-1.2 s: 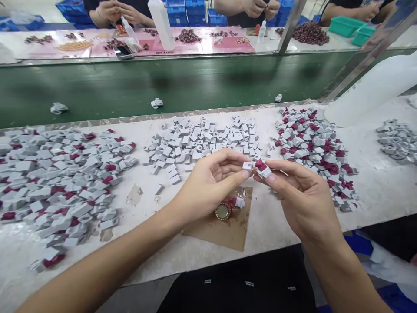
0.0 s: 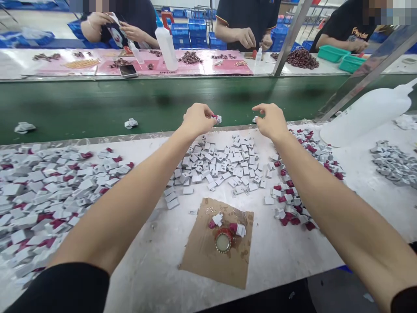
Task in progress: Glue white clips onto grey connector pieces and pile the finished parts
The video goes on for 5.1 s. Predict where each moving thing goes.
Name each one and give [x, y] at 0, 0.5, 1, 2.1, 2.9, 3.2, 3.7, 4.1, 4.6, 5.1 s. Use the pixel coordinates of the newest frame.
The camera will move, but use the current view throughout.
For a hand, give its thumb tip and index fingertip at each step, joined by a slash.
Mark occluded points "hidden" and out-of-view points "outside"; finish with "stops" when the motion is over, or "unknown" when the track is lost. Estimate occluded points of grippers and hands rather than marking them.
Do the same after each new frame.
grey and maroon connector: [217, 118] [83, 136] stops
grey and maroon connector: [256, 119] [261, 121] [278, 163] [278, 235] [260, 265] [249, 281] [229, 282] [226, 282] [252, 271] [253, 267]
small white clip: hidden hidden [229, 138] [212, 168] [202, 233] [196, 226] [187, 233] [192, 225] [240, 219] [244, 223]
left hand: [216, 124]/[216, 122] [228, 138]/[239, 132] [231, 139]/[232, 144] [218, 177]/[217, 170] [198, 237]/[212, 228] [191, 228]/[198, 227] [187, 235]/[193, 230] [195, 234]/[193, 225] [253, 233]/[248, 216] [260, 235]/[256, 222]
right hand: [255, 121]/[249, 113] [261, 115]/[255, 116] [278, 156]/[274, 159] [276, 220]/[269, 215] [265, 246]/[262, 240] [254, 250]/[251, 244] [245, 255]/[237, 254] [242, 256]/[235, 258] [266, 222]/[264, 214] [258, 224]/[258, 222]

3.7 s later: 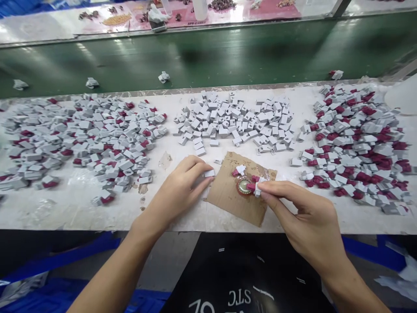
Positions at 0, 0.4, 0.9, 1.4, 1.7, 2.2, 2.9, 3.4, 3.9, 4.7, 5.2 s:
grey and maroon connector: [254, 187] [253, 187] [288, 156] [280, 161] [269, 129] [231, 73] [170, 58] stops
grey and maroon connector: [336, 75] [336, 75] [336, 75] [336, 75] [336, 75] [281, 66] [296, 146] [270, 177] [256, 177] [287, 148] [309, 84]
small white clip: [209, 174] [215, 166] [265, 155] [270, 159] [260, 129] hidden hidden hidden hidden hidden hidden
small white clip: hidden hidden hidden hidden hidden hidden [257, 89] [224, 146] [231, 160] [267, 162] [276, 119]
left hand: [209, 175]/[214, 173] [217, 173]/[216, 166] [278, 167]/[274, 154] [286, 168]/[282, 160] [268, 133]/[270, 131] [236, 72]/[229, 72] [258, 85]/[264, 89] [229, 147]/[230, 142] [242, 166]/[238, 159] [280, 171]/[280, 163] [281, 125]/[284, 122]
right hand: [263, 194]/[257, 189] [260, 193]/[254, 191] [295, 157]/[293, 153] [284, 163]/[286, 158] [274, 130]/[269, 126] [278, 76]/[276, 73] [293, 166]/[288, 164] [272, 194]/[265, 187] [262, 193]/[248, 188] [283, 171]/[283, 162] [290, 124]/[288, 113]

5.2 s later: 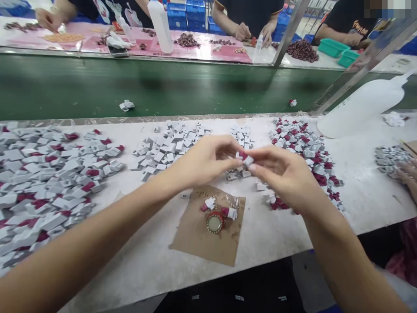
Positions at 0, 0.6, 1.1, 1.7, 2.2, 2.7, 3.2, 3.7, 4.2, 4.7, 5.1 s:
grey and maroon connector: [247, 160] [195, 99] [130, 98] stops
grey and maroon connector: [293, 103] [281, 102] [263, 111] [230, 223] [218, 234] [256, 217] [256, 209] [245, 139] [210, 100] [120, 107] [120, 107]
small white clip: hidden hidden hidden [185, 190] [168, 219] [228, 193] [240, 200] hidden hidden hidden hidden
left hand: [243, 162]/[246, 158] [198, 104]/[193, 106] [237, 134]/[242, 134] [191, 192]/[191, 191] [168, 223]/[174, 216] [243, 203]/[236, 193] [257, 216]/[250, 203] [239, 148]/[237, 145] [219, 104]/[211, 98] [265, 153]/[265, 155] [262, 156]/[255, 145]
right hand: [250, 162]/[247, 152] [277, 104]/[278, 103] [264, 118]/[262, 117] [236, 230]/[225, 229] [233, 232]/[221, 235] [254, 201]/[251, 192] [254, 210]/[254, 202] [267, 158]/[260, 154] [277, 151]/[271, 150] [278, 150]/[271, 151] [273, 151]/[272, 155]

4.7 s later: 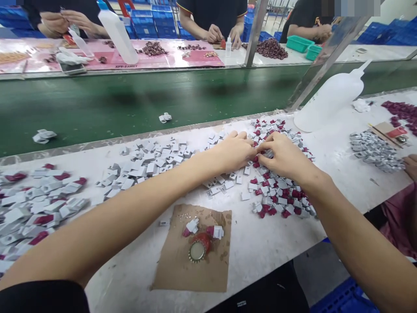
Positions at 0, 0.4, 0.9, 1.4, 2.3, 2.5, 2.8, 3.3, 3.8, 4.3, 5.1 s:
grey and maroon connector: hidden [259, 159] [221, 188] [206, 260] [216, 245] [218, 238] [219, 232] [228, 209] [186, 123] [140, 132] [140, 132]
grey and maroon connector: hidden hidden hidden hidden hidden hidden hidden hidden hidden [279, 160] [281, 209]
small white clip: hidden [234, 160] [205, 182] [168, 222] [196, 226] [209, 225] [208, 223] [219, 200] hidden hidden hidden
left hand: [247, 160]/[249, 161] [240, 168]/[231, 158] [224, 184]/[199, 181] [188, 230]/[174, 213] [207, 236]/[207, 221] [221, 236]/[222, 221] [221, 232]/[222, 221] [229, 208]/[227, 200] [198, 120]/[188, 120] [251, 172]/[246, 170] [248, 178]/[240, 176]
right hand: [260, 155]/[254, 156] [255, 156]/[255, 160] [223, 193]/[224, 189] [216, 256]/[210, 259] [230, 239]/[226, 237] [231, 229]/[228, 226] [227, 230]/[224, 229] [237, 207]/[236, 196] [264, 165]/[260, 161] [275, 151]/[273, 155] [281, 200]/[277, 195]

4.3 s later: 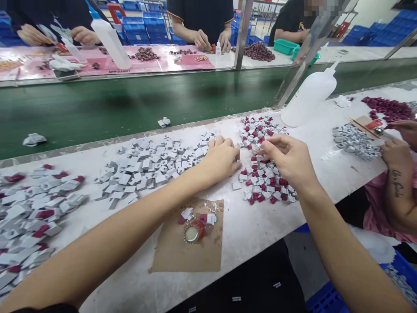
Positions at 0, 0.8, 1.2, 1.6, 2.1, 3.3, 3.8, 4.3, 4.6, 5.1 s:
grey and maroon connector: [261, 150] hidden [188, 249] [166, 261] hidden [222, 196] [196, 127] [174, 113] [156, 110] [156, 110]
grey and maroon connector: hidden hidden hidden hidden hidden [250, 106] [250, 106] [232, 108] [222, 110] [223, 158]
small white clip: hidden [226, 169] [183, 186] [185, 191] [210, 190] [225, 194] hidden hidden hidden hidden
left hand: [240, 165]/[236, 164] [232, 165]/[226, 165] [191, 189]/[189, 177] [195, 194]/[194, 184] [222, 198]/[218, 187] [236, 201]/[234, 197] [203, 136]/[200, 133] [183, 118]/[178, 115] [198, 137]/[210, 133] [199, 135]/[196, 130]
right hand: [259, 143]/[259, 147] [259, 181]/[259, 179] [208, 242]/[204, 240] [204, 245]/[195, 249] [234, 191]/[232, 183] [237, 197]/[232, 191] [257, 127]/[253, 121] unknown

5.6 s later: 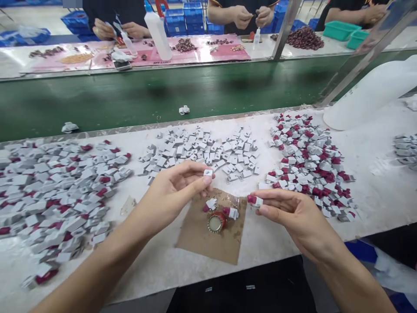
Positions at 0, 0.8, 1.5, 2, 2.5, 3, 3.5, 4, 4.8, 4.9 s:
grey and maroon connector: [255, 201] [205, 240] [226, 225] [234, 216] [240, 208] [236, 216] [227, 143] [203, 105] [185, 105] [185, 105]
grey and maroon connector: hidden [281, 119] [281, 119] [281, 119] [281, 119] [281, 119] [281, 119] [252, 101] [268, 150] [272, 161]
small white clip: [208, 173] [192, 204] [210, 197] [232, 191] [231, 189] [233, 199] hidden hidden hidden hidden
left hand: [217, 178]/[214, 175] [201, 210]/[200, 201] [218, 200]/[216, 194] [236, 187]/[228, 187] [243, 196]/[241, 187] [251, 207]/[244, 200] [232, 145]/[232, 146] [210, 113]/[202, 110] [238, 132]/[237, 133] [233, 132]/[234, 130]
right hand: [255, 212]/[255, 197] [228, 233]/[214, 234] [241, 212]/[243, 200] [246, 203]/[247, 192] [248, 198]/[248, 188] [244, 206]/[241, 200] [253, 157]/[248, 145] [247, 106]/[245, 102] [270, 153]/[268, 150] [275, 164]/[269, 163]

